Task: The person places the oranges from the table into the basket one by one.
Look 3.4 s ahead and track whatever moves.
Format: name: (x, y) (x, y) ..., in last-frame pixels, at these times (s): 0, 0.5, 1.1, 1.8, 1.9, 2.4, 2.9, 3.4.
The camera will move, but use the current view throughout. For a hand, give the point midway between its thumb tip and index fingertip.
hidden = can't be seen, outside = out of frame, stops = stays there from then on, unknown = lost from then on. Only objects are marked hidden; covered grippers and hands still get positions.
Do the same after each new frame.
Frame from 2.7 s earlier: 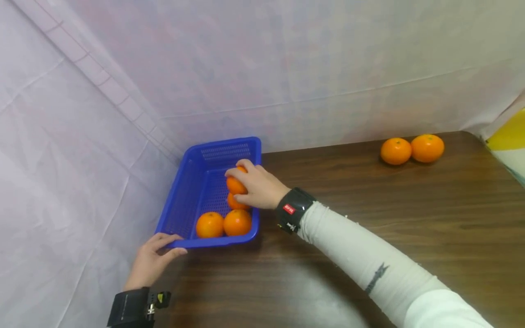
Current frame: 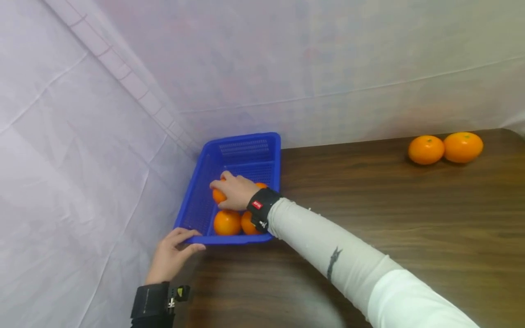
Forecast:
orange: hidden (228, 194) (229, 195) (230, 199) (230, 199) (231, 201) stops

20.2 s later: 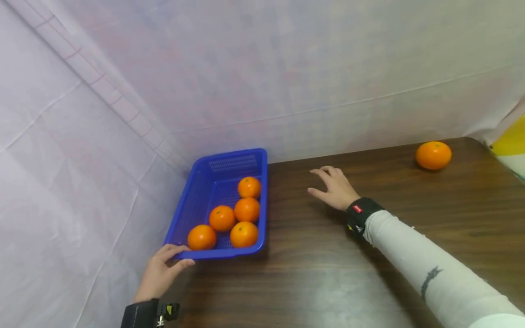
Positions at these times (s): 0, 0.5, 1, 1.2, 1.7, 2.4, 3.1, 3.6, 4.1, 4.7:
large orange: (433, 155) (433, 155) (433, 155) (433, 155) (433, 155) (433, 155) (431, 154) (436, 157) (432, 160) (400, 162)
right hand: (307, 180) (330, 175) (352, 170) (361, 168) (384, 161) (413, 152) (415, 150) (420, 151) (416, 154) (385, 158)

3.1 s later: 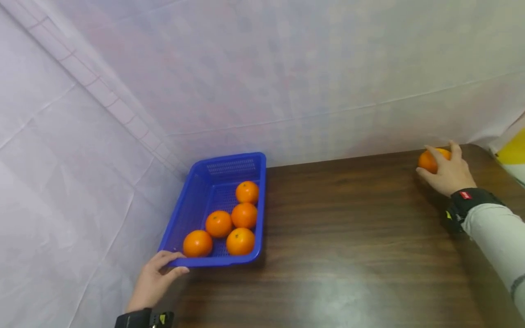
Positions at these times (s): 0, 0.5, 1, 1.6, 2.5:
large orange: (435, 161) (440, 164) (436, 167) (403, 168) (341, 171)
right hand: (419, 156) (423, 157) (419, 161) (387, 164) (330, 170)

